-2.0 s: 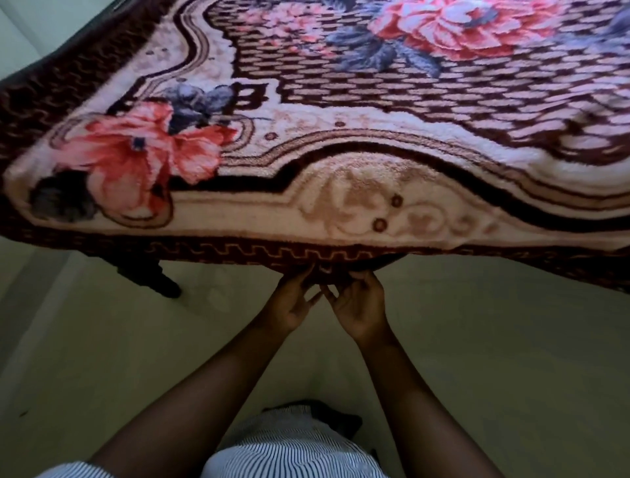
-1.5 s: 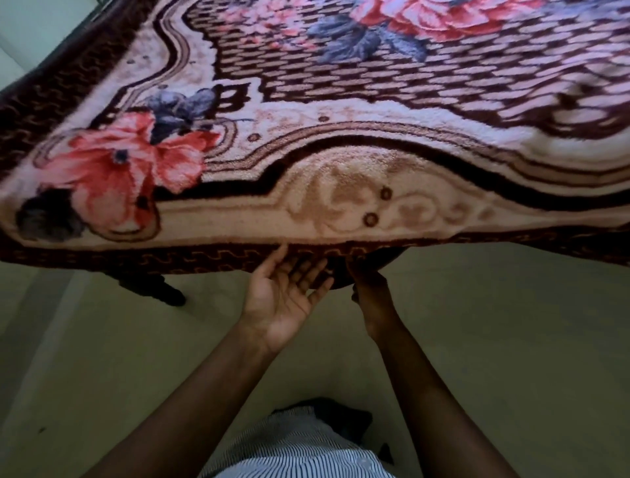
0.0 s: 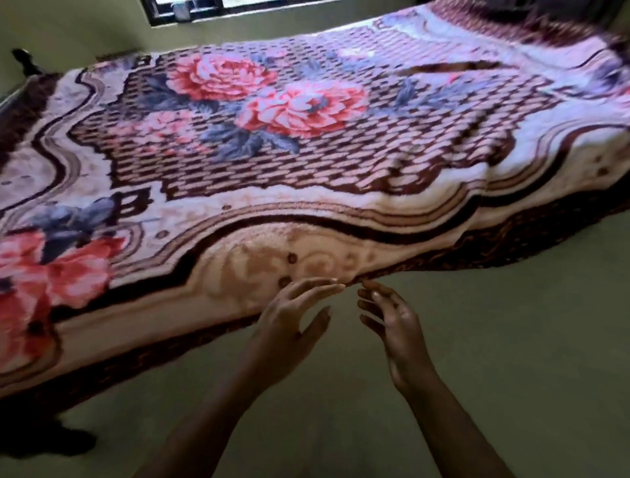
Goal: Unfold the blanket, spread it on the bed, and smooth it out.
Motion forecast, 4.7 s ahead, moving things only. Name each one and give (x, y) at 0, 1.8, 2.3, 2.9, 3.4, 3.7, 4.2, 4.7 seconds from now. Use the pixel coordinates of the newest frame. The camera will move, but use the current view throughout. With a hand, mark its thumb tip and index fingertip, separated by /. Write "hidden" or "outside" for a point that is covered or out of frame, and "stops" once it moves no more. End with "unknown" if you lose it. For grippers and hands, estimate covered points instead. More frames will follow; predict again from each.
maroon floral blanket: (310, 158) (393, 125) (393, 125) (379, 149) (379, 149) (393, 167) (436, 171) (418, 160)
left hand: (332, 303)/(345, 284) (474, 239)/(468, 219) (466, 237)/(476, 215) (509, 275)/(514, 266) (475, 297)/(474, 294) (457, 303)/(459, 302) (489, 275)/(478, 277) (494, 259)/(471, 277)
right hand: (374, 288)/(364, 279) (522, 225)/(515, 231) (558, 206)/(551, 211) (515, 285)/(505, 283) (480, 268)/(467, 270) (472, 266)/(464, 262) (536, 292)/(526, 287) (511, 277)/(506, 280)

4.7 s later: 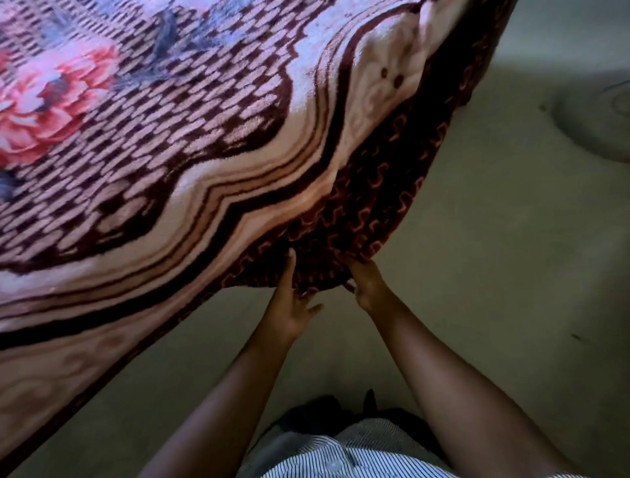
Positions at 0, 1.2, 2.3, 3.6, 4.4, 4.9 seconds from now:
maroon floral blanket: (187, 143) (176, 138) (184, 132) (146, 165) (127, 137) (127, 137)
left hand: (297, 247)/(304, 259) (257, 234)/(278, 227) (252, 241)/(250, 215) (172, 304)/(188, 272) (201, 302)/(223, 281) unknown
right hand: (335, 249)/(339, 247) (335, 221)/(360, 217) (353, 217)/(335, 210) (275, 250)/(260, 243) (277, 264)/(258, 257) (22, 168)/(8, 148)

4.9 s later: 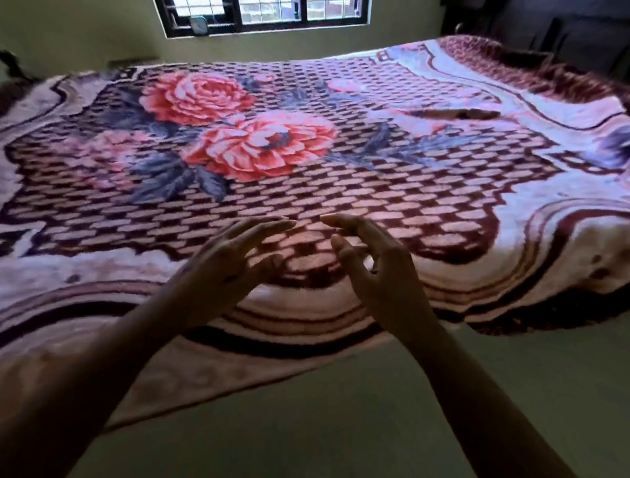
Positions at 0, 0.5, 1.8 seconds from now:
maroon floral blanket: (305, 177) (287, 179) (311, 141)
right hand: (308, 226)/(299, 202) (292, 248)/(301, 226) (418, 250)/(409, 252)

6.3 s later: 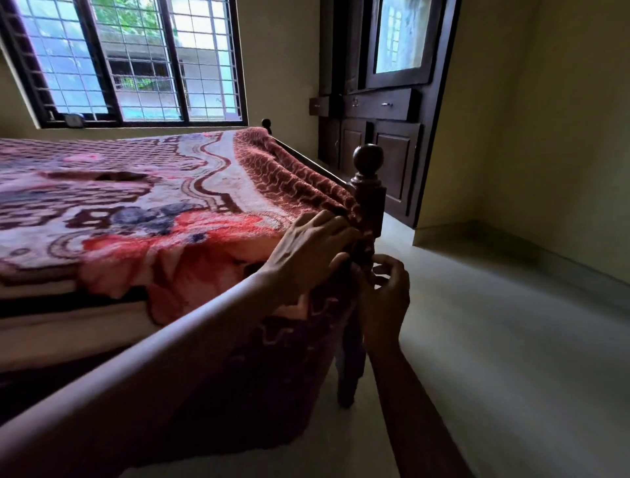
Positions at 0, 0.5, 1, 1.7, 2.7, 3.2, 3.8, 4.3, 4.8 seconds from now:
maroon floral blanket: (157, 237) (117, 247) (67, 260) (108, 283) (165, 313) (160, 319) (158, 308) (156, 308) (154, 288)

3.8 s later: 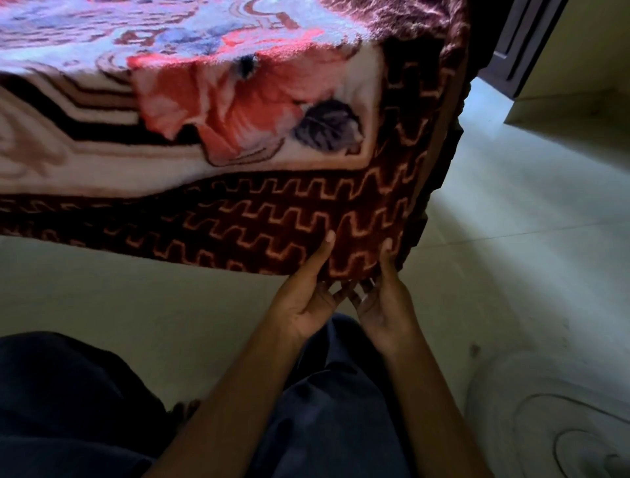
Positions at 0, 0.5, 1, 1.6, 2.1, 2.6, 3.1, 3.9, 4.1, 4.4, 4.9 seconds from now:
maroon floral blanket: (222, 123) (219, 127) (216, 112) (197, 83) (192, 65) (195, 61) (203, 62) (176, 65) (150, 63) (123, 60) (115, 67)
left hand: (344, 237)/(340, 236) (344, 259)/(345, 244) (294, 183)/(318, 184) (270, 165)/(300, 159) (270, 132)/(298, 120) (265, 137)/(296, 118) (268, 144)/(300, 121) (226, 210)/(233, 193) (174, 250)/(186, 238) (134, 234)/(153, 249) (183, 218)/(186, 211)
right hand: (382, 242)/(363, 242) (343, 223)/(344, 224) (354, 209)/(358, 226) (353, 207)/(358, 210) (368, 168)/(349, 147) (401, 171)/(401, 151) (424, 137)/(428, 135) (294, 217)/(297, 212) (224, 229)/(247, 229) (219, 200)/(221, 198) (224, 222)/(227, 221)

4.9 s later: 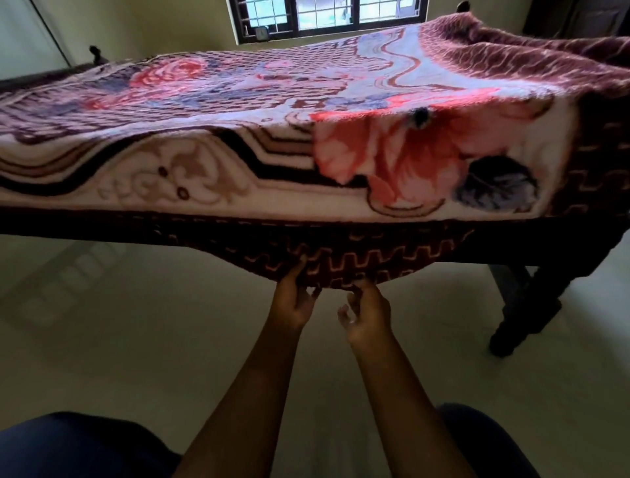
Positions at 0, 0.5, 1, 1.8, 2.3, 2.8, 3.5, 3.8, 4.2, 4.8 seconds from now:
maroon floral blanket: (295, 138) (288, 137) (299, 138) (310, 125) (315, 117) (278, 126) (218, 129) (219, 126) (214, 124) (210, 130)
left hand: (309, 262)/(308, 255) (272, 232)/(287, 243) (251, 210)/(286, 207) (299, 211)/(322, 206) (298, 194)/(330, 185) (232, 235)/(237, 222) (115, 199)/(172, 190) (122, 196)/(172, 186) (127, 203)/(173, 191) (71, 201)/(131, 200)
right hand: (347, 273)/(347, 272) (349, 253)/(352, 270) (357, 262)/(347, 251) (421, 252)/(415, 235) (422, 200)/(415, 184) (328, 249)/(324, 239) (255, 230)/(236, 218) (254, 211)/(239, 199) (302, 221)/(289, 207) (219, 247)/(203, 236)

